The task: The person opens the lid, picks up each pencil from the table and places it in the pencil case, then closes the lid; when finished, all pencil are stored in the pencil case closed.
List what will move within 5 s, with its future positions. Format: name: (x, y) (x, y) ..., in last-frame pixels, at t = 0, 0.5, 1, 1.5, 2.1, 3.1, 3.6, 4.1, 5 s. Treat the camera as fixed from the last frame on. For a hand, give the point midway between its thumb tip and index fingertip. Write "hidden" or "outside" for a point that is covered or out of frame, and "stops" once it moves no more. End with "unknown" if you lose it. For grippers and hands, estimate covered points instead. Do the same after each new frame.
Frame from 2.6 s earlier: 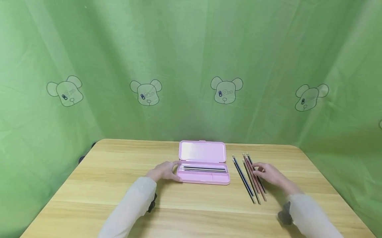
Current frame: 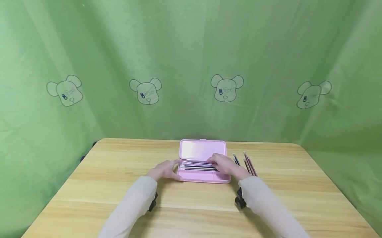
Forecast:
red pencil: (256, 175) (256, 175) (256, 175) (256, 175) hidden (256, 176) (259, 174) (249, 163) (204, 161)
right hand: (219, 163) (215, 163) (214, 163) (221, 165) (240, 164) (263, 173) (268, 174) (254, 162) (213, 162)

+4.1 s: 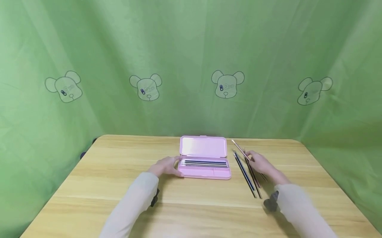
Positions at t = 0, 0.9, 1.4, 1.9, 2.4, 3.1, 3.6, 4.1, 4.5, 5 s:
red pencil: (249, 160) (204, 158) (203, 159) hidden hidden hidden hidden hidden hidden hidden
red pencil: (252, 170) (252, 170) (252, 170) (252, 170) (252, 170) (252, 170) (252, 170) (252, 170) (256, 170) (255, 160)
right hand: (255, 159) (214, 159) (211, 158) (221, 157) (226, 160) (240, 156) (253, 160) (261, 166) (263, 168) (264, 163)

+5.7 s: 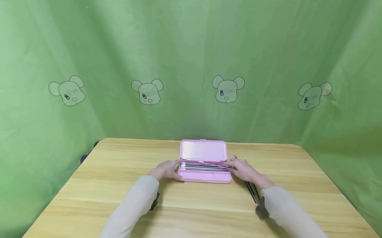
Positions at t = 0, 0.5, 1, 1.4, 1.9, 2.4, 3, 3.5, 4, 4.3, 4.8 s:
red pencil: (214, 165) (204, 163) (203, 166) (203, 167) hidden hidden hidden hidden hidden hidden hidden
black pencil: (255, 189) (255, 189) (255, 189) (255, 189) (255, 189) (255, 189) (252, 181) (253, 176) (247, 165) (232, 164) (211, 164)
right hand: (234, 166) (222, 167) (218, 168) (219, 167) (237, 165) (253, 167) (260, 176) (264, 173) (257, 164) (243, 164) (224, 166)

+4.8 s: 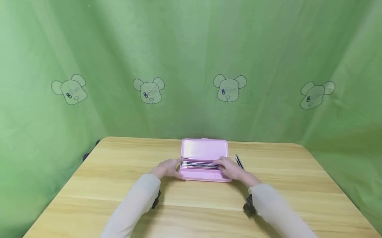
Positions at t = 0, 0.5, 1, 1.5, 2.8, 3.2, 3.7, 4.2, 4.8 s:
black pencil: (213, 165) (206, 164) (205, 164) hidden hidden hidden hidden hidden hidden
blue pencil with white lettering: (240, 162) (240, 162) (240, 162) (240, 162) (240, 162) (240, 162) (252, 176) (251, 172) (251, 164)
right hand: (225, 165) (215, 165) (215, 165) (221, 160) (250, 168) (255, 171) (256, 174) (257, 171) (257, 163)

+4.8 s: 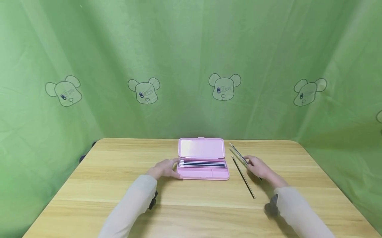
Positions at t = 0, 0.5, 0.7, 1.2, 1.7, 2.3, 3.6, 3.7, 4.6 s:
blue pencil with white lettering: (246, 161) (221, 160) (207, 161) (201, 162) stops
black pencil: (243, 177) (243, 177) (243, 177) (243, 177) (243, 177) (243, 177) (241, 176) (241, 176) (225, 158)
right hand: (253, 160) (233, 161) (225, 162) (213, 162) (213, 163) (223, 161) (248, 174) (248, 173) (237, 159)

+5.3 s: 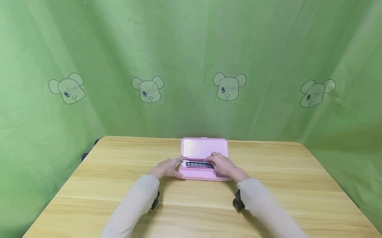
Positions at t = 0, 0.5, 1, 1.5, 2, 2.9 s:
pink pencil case: (205, 161) (205, 161) (205, 161) (205, 161) (205, 161) (205, 168)
right hand: (217, 161) (213, 161) (219, 159) (237, 150) (234, 149) (238, 158)

